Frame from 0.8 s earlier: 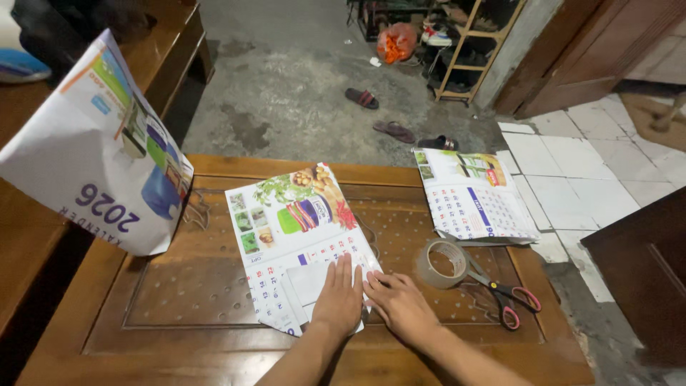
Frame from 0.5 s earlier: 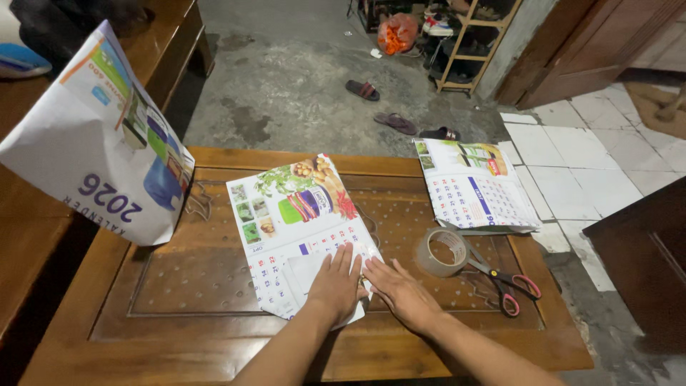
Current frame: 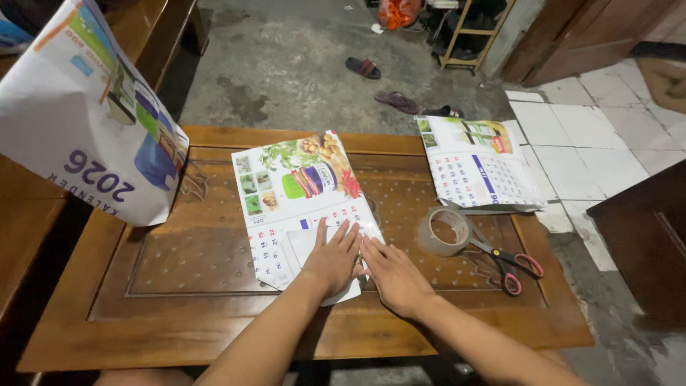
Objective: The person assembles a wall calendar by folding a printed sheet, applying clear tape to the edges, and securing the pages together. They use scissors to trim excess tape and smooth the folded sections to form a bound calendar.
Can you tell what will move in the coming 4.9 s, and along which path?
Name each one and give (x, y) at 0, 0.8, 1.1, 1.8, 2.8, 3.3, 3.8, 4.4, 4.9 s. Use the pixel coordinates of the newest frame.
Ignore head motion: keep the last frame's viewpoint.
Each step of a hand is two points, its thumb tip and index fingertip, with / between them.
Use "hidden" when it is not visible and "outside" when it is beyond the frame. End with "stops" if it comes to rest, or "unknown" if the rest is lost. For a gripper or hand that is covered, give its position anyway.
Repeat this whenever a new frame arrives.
folded calendar sheet with vegetable and jar picture: (305, 217) (313, 224) (318, 226) stops
left hand: (364, 270)/(359, 236) (284, 261)/(280, 246) (289, 261)/(282, 250) (285, 257)/(290, 248) (286, 279)/(287, 274) (288, 276)/(298, 254) (291, 281)/(305, 252) (302, 282)/(307, 261) (301, 278)/(311, 252)
right hand: (370, 273)/(364, 244) (358, 251)/(356, 244) (358, 256)/(357, 234) (363, 259)/(360, 249) (367, 268)/(349, 260) (361, 275)/(355, 270) (345, 278)/(327, 265) (332, 278)/(318, 254) (344, 283)/(356, 277)

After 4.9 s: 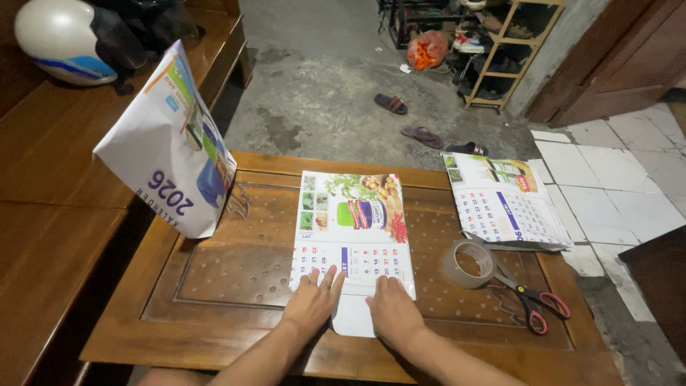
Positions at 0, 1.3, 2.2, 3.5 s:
left hand: (328, 297)/(339, 273) (325, 303)/(324, 272) (321, 323)/(328, 299) (324, 296)/(321, 298)
right hand: (370, 304)/(381, 300) (376, 306)/(383, 296) (389, 331)/(381, 301) (380, 287)/(380, 288)

